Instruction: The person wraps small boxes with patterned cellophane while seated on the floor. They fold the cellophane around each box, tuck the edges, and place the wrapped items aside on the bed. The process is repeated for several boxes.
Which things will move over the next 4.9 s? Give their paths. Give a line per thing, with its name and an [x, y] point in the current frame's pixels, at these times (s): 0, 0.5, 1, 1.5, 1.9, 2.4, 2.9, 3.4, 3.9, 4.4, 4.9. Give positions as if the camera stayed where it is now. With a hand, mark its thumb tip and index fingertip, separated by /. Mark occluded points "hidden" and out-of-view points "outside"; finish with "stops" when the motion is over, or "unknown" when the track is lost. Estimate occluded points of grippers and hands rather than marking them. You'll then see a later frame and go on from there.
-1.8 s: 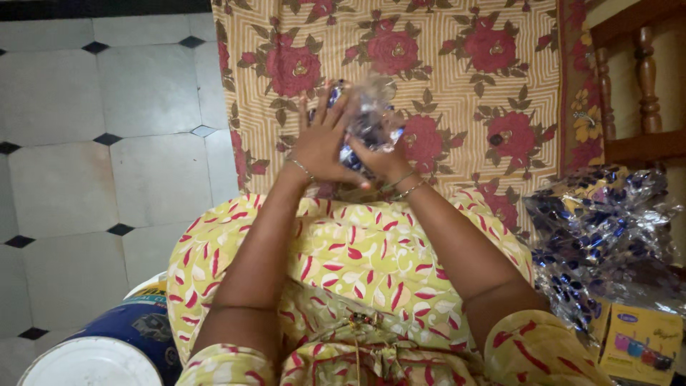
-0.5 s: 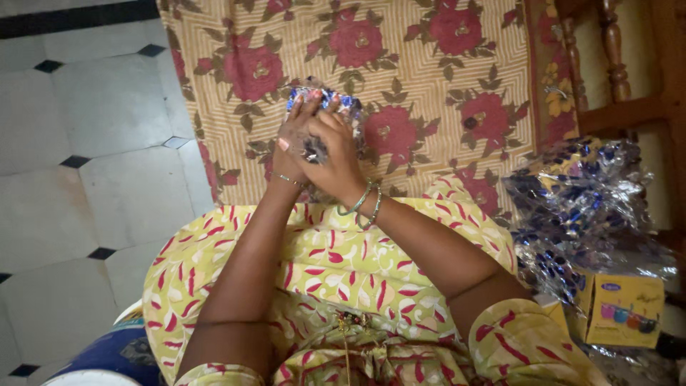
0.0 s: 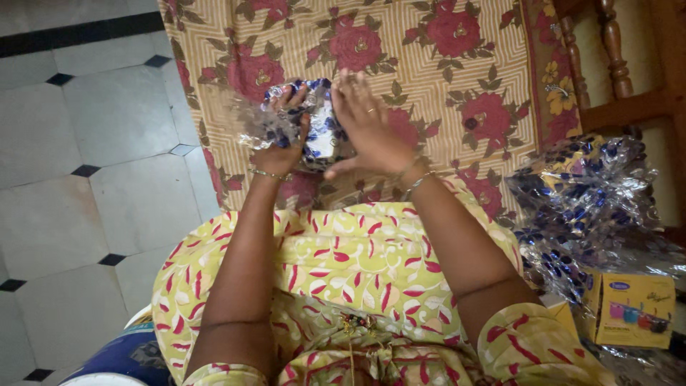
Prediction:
small box in blue-flowered cellophane: [313, 124] [311, 127] [313, 130] [295, 113] [289, 115] [300, 131] [306, 133] [309, 134] [306, 132] [320, 135] [322, 132]
small black rubber band: [471, 123] [471, 123] [471, 123] [471, 123] [434, 131] [370, 144] [342, 121] [337, 119] [332, 116] [326, 114] hidden
left hand: [306, 117]/[304, 89] [328, 124]/[322, 97] [330, 146]/[334, 118] [227, 97]/[240, 95] [286, 116]/[290, 109] [310, 149]/[304, 120] [321, 158]/[304, 120] [324, 157]/[315, 127] [321, 152]/[315, 128] [333, 165]/[325, 129] [333, 135]/[303, 89]
right hand: [327, 178]/[333, 84] [339, 124]/[329, 103] [342, 134]/[326, 119] [449, 82]/[458, 71] [452, 123]/[460, 112] [367, 148]/[373, 130] [341, 131]/[348, 116] [355, 118]/[358, 116] [347, 143]/[339, 141] [333, 171]/[315, 113] [328, 164]/[315, 133]

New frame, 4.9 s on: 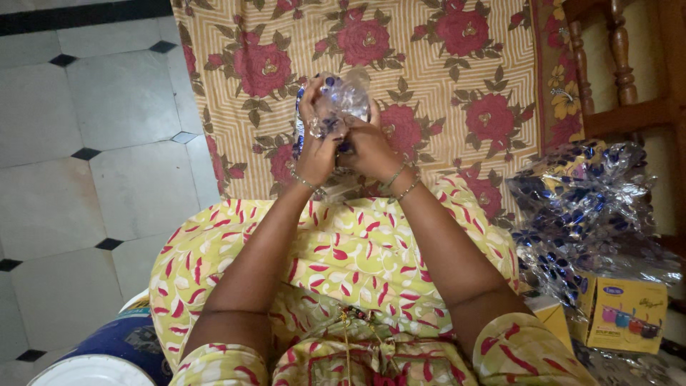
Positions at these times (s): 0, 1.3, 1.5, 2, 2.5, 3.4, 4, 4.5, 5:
small box in blue-flowered cellophane: [333, 124] [337, 121] [336, 120] [337, 121] [336, 122] [329, 124] [323, 112] [328, 109] [330, 111]
small black rubber band: hidden hidden hidden hidden hidden [332, 141] [339, 155] [349, 107] hidden
left hand: [345, 128]/[317, 80] [337, 128]/[322, 124] [354, 148]/[349, 143] [318, 131]/[313, 126] [310, 122]/[322, 109] [329, 121]/[310, 116] [313, 109]/[302, 102] [329, 135]/[328, 112] [337, 118]/[289, 82]
right hand: [337, 157]/[326, 126] [338, 142]/[338, 134] [333, 135]/[331, 124] [327, 140]/[332, 121] [342, 142]/[344, 118] [342, 136]/[347, 125] [341, 164]/[360, 165] [349, 111]/[346, 86] [334, 138]/[335, 123]

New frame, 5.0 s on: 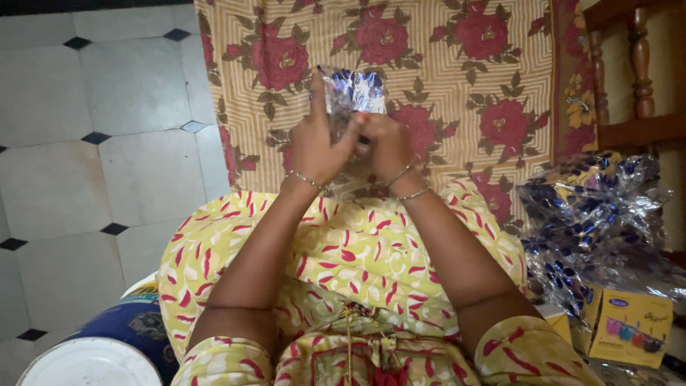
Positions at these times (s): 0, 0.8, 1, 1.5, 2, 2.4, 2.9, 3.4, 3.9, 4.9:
small box in blue-flowered cellophane: [352, 109] [355, 112] [355, 111] [345, 112] [355, 113] [360, 107] [361, 111] [363, 112] [374, 111] [364, 109]
left hand: [360, 116]/[314, 79] [350, 125]/[346, 130] [347, 120]/[336, 120] [327, 112]/[317, 113] [364, 127]/[358, 116] [320, 107]/[315, 111] [361, 121]/[338, 90] [361, 141]/[361, 143] [359, 123]/[345, 115] [329, 103]/[337, 95]
right hand: [352, 136]/[354, 122] [359, 122]/[366, 119] [357, 129]/[361, 120] [416, 113]/[424, 108] [382, 124]/[388, 92] [415, 111]/[417, 103] [394, 98]/[392, 97] [399, 97]/[401, 98] [430, 73]/[433, 67] [407, 90]/[393, 91]

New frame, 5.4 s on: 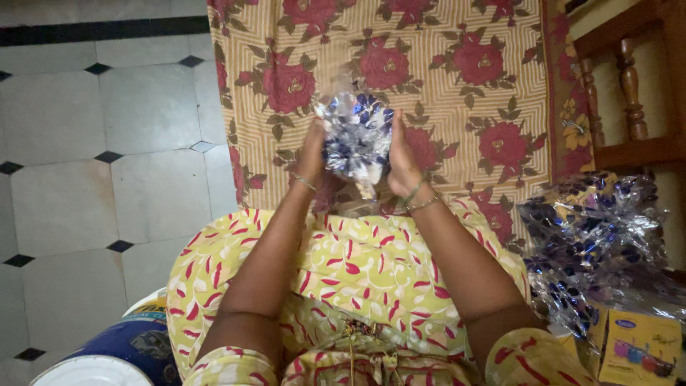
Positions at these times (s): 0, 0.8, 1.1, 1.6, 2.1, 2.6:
left hand: [317, 118]/[323, 109] [276, 124]/[283, 115] [299, 125]/[307, 131] [312, 132]/[317, 129] [271, 117]/[274, 113] [296, 112]/[316, 114]
right hand: [400, 113]/[395, 112] [408, 110]/[405, 111] [402, 118]/[395, 117] [395, 114]/[377, 118] [413, 111]/[411, 125] [397, 123]/[393, 109]

